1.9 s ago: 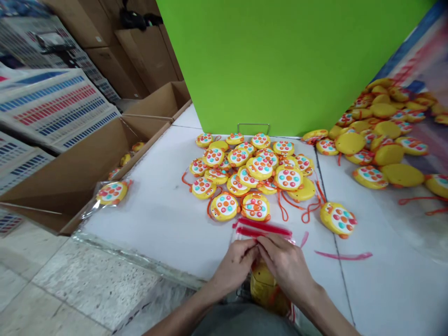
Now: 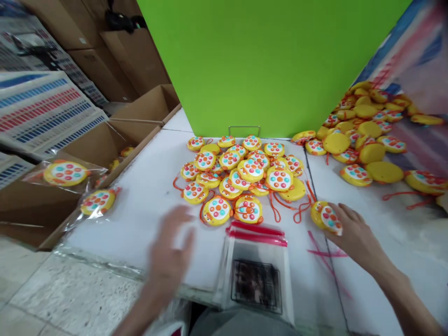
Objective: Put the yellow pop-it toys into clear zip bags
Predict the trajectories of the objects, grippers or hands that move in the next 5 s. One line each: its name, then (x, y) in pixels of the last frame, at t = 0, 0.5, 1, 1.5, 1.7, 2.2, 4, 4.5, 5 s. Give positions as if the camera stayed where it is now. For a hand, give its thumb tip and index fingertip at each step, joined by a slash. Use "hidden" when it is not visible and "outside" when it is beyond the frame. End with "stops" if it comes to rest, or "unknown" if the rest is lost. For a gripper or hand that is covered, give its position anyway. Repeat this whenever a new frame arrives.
yellow pop-it toy: (327, 217) (306, 226) (277, 286) (269, 250) (280, 257) (276, 251) (264, 288) (267, 287) (63, 154)
clear zip bag: (255, 273) (255, 273) (252, 268) (258, 277) (258, 279) (258, 280) (263, 279) (263, 280) (59, 154)
pink plastic strip: hidden hidden hidden hidden hidden hidden (314, 254) (312, 260) (310, 266)
left hand: (211, 241)/(215, 232) (256, 261)/(259, 261) (258, 266)/(264, 258) (259, 273)/(261, 271) (251, 266)/(255, 265) (261, 267)/(266, 261) (246, 248)/(246, 252) (238, 252)/(240, 258) (124, 228)/(116, 215)
right hand: (328, 226)/(329, 205) (304, 234)/(304, 219) (285, 288)/(276, 268) (279, 263)/(278, 240) (293, 274)/(289, 246) (287, 259)/(283, 239) (319, 253)/(316, 250) (291, 260)/(289, 268) (281, 191)/(278, 174)

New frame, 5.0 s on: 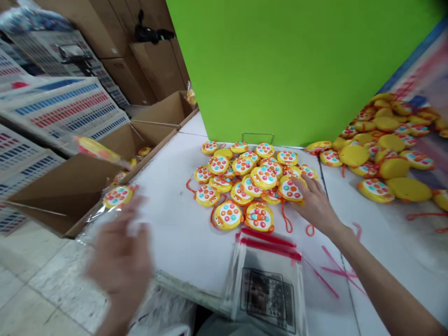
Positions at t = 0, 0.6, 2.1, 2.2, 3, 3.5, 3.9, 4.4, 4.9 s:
yellow pop-it toy: (98, 150) (127, 165) stops
clear zip bag: (95, 150) (127, 164) stops
yellow pop-it toy: (292, 189) (310, 211) (285, 258) (283, 259) (279, 303) (274, 306) (272, 308) (272, 305) (275, 294)
clear zip bag: (266, 285) (266, 285) (272, 286) (271, 288) (274, 296) (271, 297) (270, 295) (270, 293) (273, 287)
pink plastic strip: hidden hidden hidden hidden hidden hidden (277, 256) (279, 251) (390, 282)
left hand: (151, 222)/(144, 209) (268, 269)/(269, 271) (250, 251)/(252, 252) (248, 247)/(249, 244) (265, 257)/(272, 266) (261, 265)/(269, 276) (257, 263)/(265, 257) (255, 263)/(265, 260) (255, 254)/(254, 256)
right hand: (295, 200)/(292, 182) (316, 221)/(311, 210) (298, 264)/(291, 244) (297, 266)/(290, 245) (267, 256)/(262, 250) (273, 256)/(269, 259) (301, 264)/(297, 262) (310, 250)/(309, 253) (388, 288)/(378, 275)

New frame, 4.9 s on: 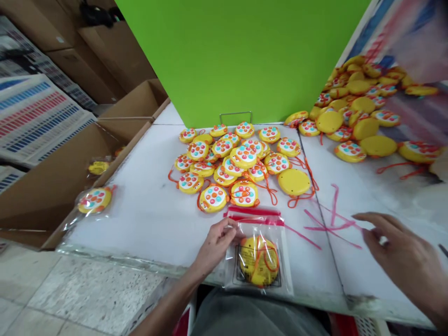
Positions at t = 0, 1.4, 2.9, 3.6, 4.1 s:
yellow pop-it toy: (258, 259) (40, 154) hidden hidden hidden
clear zip bag: (258, 254) (39, 154) hidden hidden hidden
yellow pop-it toy: (294, 181) (294, 181) (260, 186) (280, 235) (263, 222)
left hand: (239, 229)/(239, 231) (228, 231)/(231, 225) (253, 240)/(256, 232) (252, 242)/(257, 235) (260, 248)/(265, 243)
right hand: (358, 233)/(350, 225) (327, 191)/(325, 184) (270, 185)/(267, 175) (287, 233)/(285, 222) (275, 232)/(271, 214)

